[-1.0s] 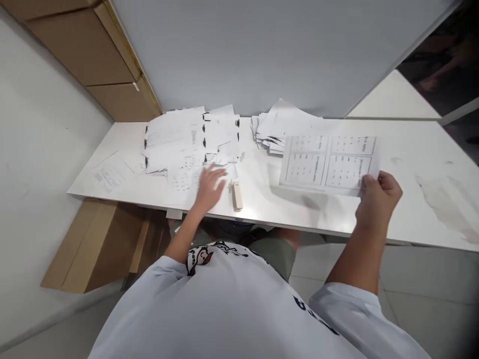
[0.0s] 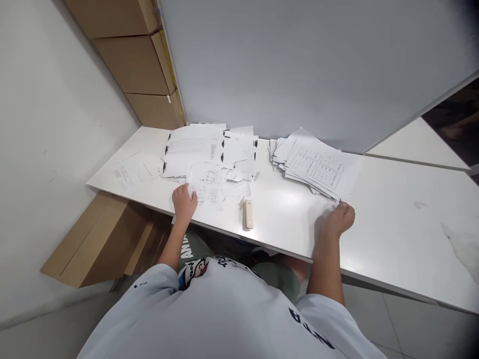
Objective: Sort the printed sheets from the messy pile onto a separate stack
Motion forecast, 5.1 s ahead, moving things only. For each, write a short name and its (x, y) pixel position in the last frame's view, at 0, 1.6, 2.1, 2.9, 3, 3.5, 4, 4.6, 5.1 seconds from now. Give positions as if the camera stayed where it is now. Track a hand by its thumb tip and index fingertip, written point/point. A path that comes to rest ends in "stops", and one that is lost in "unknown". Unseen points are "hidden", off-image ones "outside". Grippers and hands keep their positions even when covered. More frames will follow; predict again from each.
small sheet with handwriting and doodle: (206, 185) (206, 186) (210, 192) (198, 201) (202, 206) (210, 229) (252, 212) (308, 224) (328, 242)
left hand: (194, 192)/(189, 184) (190, 185)/(191, 187) (194, 194)/(193, 198) (196, 210)/(194, 201) (196, 212)/(194, 203) (193, 220)/(200, 218) (207, 215)/(206, 208) (265, 209)/(270, 207) (282, 228)/(284, 227)
right hand: (343, 203)/(337, 200) (335, 203)/(331, 202) (240, 211)/(239, 200) (222, 208)/(226, 202) (220, 212)/(224, 206) (226, 221)/(228, 218) (249, 217)/(252, 205) (331, 235)/(336, 232) (341, 252)/(345, 250)

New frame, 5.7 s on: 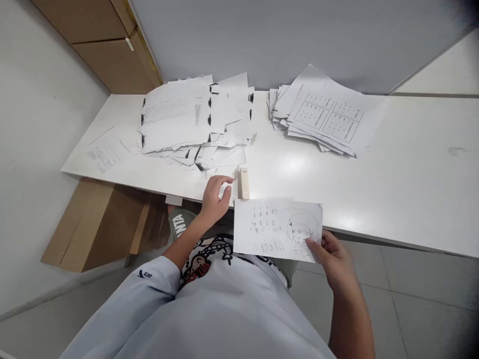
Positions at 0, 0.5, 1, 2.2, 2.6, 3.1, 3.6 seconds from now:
small sheet with handwriting and doodle: (278, 229) (280, 231) (283, 228) (282, 220) (283, 219) (285, 218) (333, 110)
left hand: (230, 183)/(234, 180) (262, 177)/(268, 178) (261, 177)/(269, 179) (261, 176)/(270, 179) (261, 176)/(270, 180) (260, 177)/(269, 181) (207, 155)/(204, 140)
right hand: (305, 236)/(305, 232) (310, 239)/(308, 232) (312, 238)/(312, 231) (312, 232)/(309, 223) (312, 232)/(310, 224) (317, 228)/(316, 223) (352, 131)/(367, 122)

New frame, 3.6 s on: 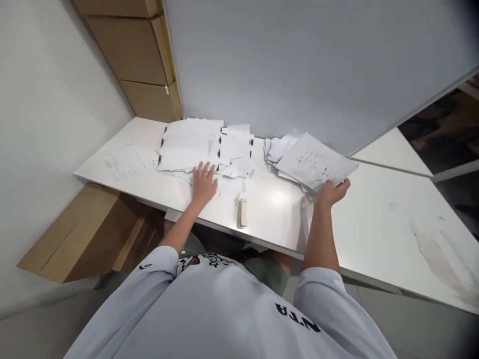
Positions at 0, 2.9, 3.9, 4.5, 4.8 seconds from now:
large mostly blank sheet: (186, 145) (206, 151) (258, 232) (332, 218) (331, 216)
left hand: (217, 180)/(216, 168) (197, 173)/(201, 167) (233, 195)/(234, 194) (275, 196)/(271, 190) (279, 198)/(280, 192)

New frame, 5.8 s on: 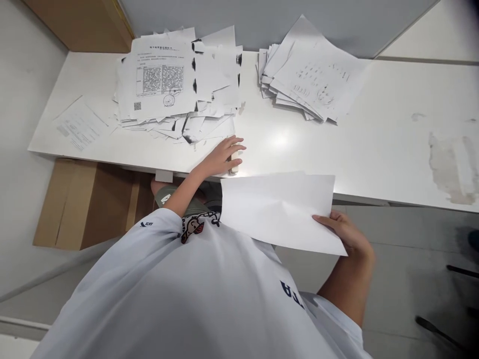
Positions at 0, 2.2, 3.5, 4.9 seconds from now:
large mostly blank sheet: (280, 210) (325, 76) (308, 80) (308, 80)
stamped document with QR code: (160, 79) (160, 79) (160, 79) (141, 89)
left hand: (244, 161)/(247, 151) (240, 168)/(242, 164) (171, 128)/(177, 118) (158, 126)/(160, 116)
right hand: (311, 216)/(311, 217) (322, 110)/(361, 93) (327, 132)/(333, 124) (318, 140)/(316, 134)

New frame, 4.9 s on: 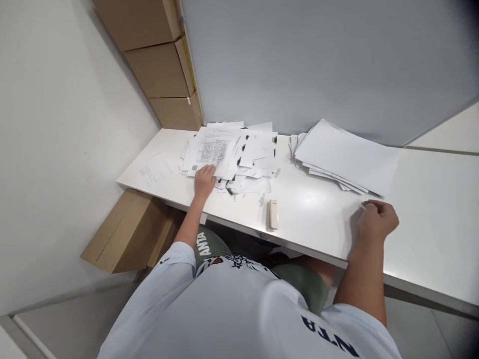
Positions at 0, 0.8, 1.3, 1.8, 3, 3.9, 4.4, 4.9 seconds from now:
stamped document with QR code: (212, 153) (218, 158) (216, 183) (229, 191) (227, 191) (215, 225) (221, 189) (230, 176)
left hand: (212, 174)/(216, 168) (215, 179)/(221, 175) (229, 202)/(226, 209) (230, 224)/(229, 224) (193, 169)/(187, 160) (203, 183)/(208, 188) (169, 183)/(174, 168) (193, 180)/(186, 169)
right hand: (368, 209)/(365, 202) (367, 207)/(363, 202) (304, 206)/(300, 198) (254, 205)/(246, 202) (266, 182)/(258, 173) (245, 234)/(244, 237) (264, 196)/(261, 203) (261, 204)/(261, 200)

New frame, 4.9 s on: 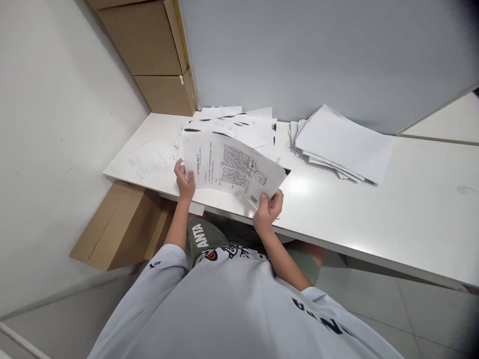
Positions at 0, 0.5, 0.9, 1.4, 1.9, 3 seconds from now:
stamped document with QR code: (233, 167) (246, 179) (321, 240) (340, 253) (336, 253) (337, 257)
left hand: (190, 172)/(181, 160) (200, 169)/(198, 169) (267, 203)/(269, 192) (288, 191)/(288, 181) stops
right hand: (265, 196)/(264, 192) (287, 205)/(281, 205) (369, 254)/(371, 246) (392, 259)/(391, 254) (390, 256)/(388, 251) (389, 255)/(389, 251)

